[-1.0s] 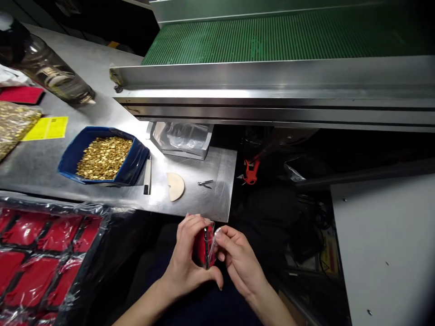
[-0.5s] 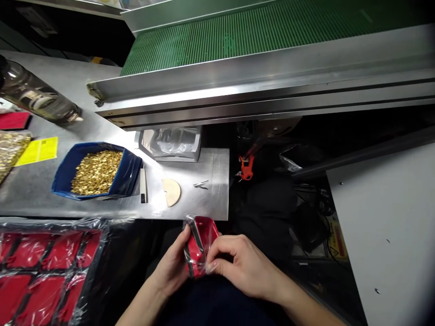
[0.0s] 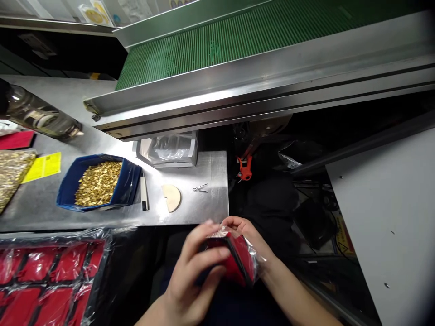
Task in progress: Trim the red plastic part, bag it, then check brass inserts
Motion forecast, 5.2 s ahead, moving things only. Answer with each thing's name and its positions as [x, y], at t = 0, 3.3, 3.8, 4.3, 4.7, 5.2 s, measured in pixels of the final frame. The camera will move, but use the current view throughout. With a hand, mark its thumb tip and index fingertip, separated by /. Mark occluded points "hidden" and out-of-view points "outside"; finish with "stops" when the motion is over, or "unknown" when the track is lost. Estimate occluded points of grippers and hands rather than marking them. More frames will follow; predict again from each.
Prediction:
small bunch of brass inserts: hidden hidden hidden [172, 205] [218, 208] [224, 208]
left hand: [218, 275]/[227, 251] [100, 192]/[95, 189] [84, 187]/[86, 187] [166, 199]/[175, 192] [195, 196]/[222, 193] [196, 196]/[226, 191]

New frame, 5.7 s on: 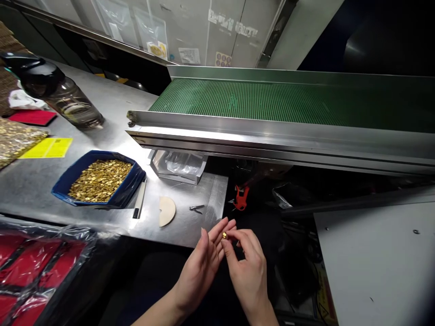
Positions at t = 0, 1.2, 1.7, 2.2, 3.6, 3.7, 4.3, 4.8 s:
small bunch of brass inserts: [224, 235] [232, 247] [234, 255] [236, 265] [241, 276] [240, 277] [242, 285] [237, 281]
left hand: [202, 228]/[227, 220] [230, 247]/[237, 240] [230, 253]/[239, 249] [235, 265]/[237, 251] [238, 280]/[245, 270] [238, 279]/[245, 270] [238, 287]/[251, 277] [238, 286]/[248, 279]
right hand: [228, 241]/[225, 238] [232, 244]/[226, 243] [232, 248]/[227, 240] [233, 264]/[234, 270] [238, 278]/[235, 278] [238, 278]/[235, 278] [240, 280]/[236, 280] [235, 282]/[232, 285]

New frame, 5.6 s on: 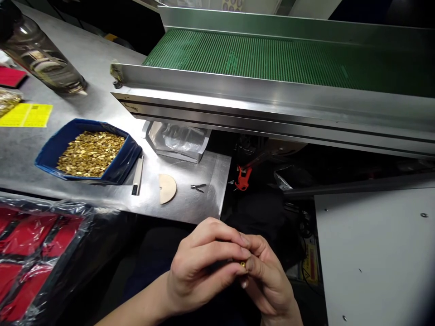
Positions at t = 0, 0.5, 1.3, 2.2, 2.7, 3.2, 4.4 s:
left hand: [244, 272]/[253, 259] [247, 283]/[253, 269] [247, 285]/[254, 267] [243, 285]/[251, 263] [243, 280]/[250, 260] [243, 276]/[252, 262] [244, 275]/[250, 269]
right hand: [244, 264]/[233, 250] [246, 271]/[238, 265] [245, 275]/[240, 273] [241, 274]/[237, 271] [242, 268]/[237, 268] [242, 269]/[236, 271] [242, 271]/[241, 268]

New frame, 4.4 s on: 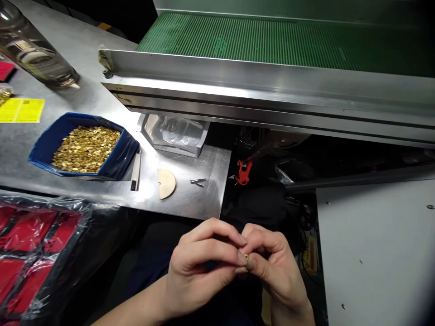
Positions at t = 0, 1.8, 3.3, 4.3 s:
small bunch of brass inserts: [246, 260] [309, 288] [289, 283] [281, 274]
left hand: [244, 270]/[250, 264] [301, 298]/[281, 282] [293, 296]/[286, 280] [277, 283]/[274, 271]
right hand: [241, 266]/[240, 262] [309, 296]/[315, 292] [287, 294]/[284, 280] [277, 282]/[282, 273]

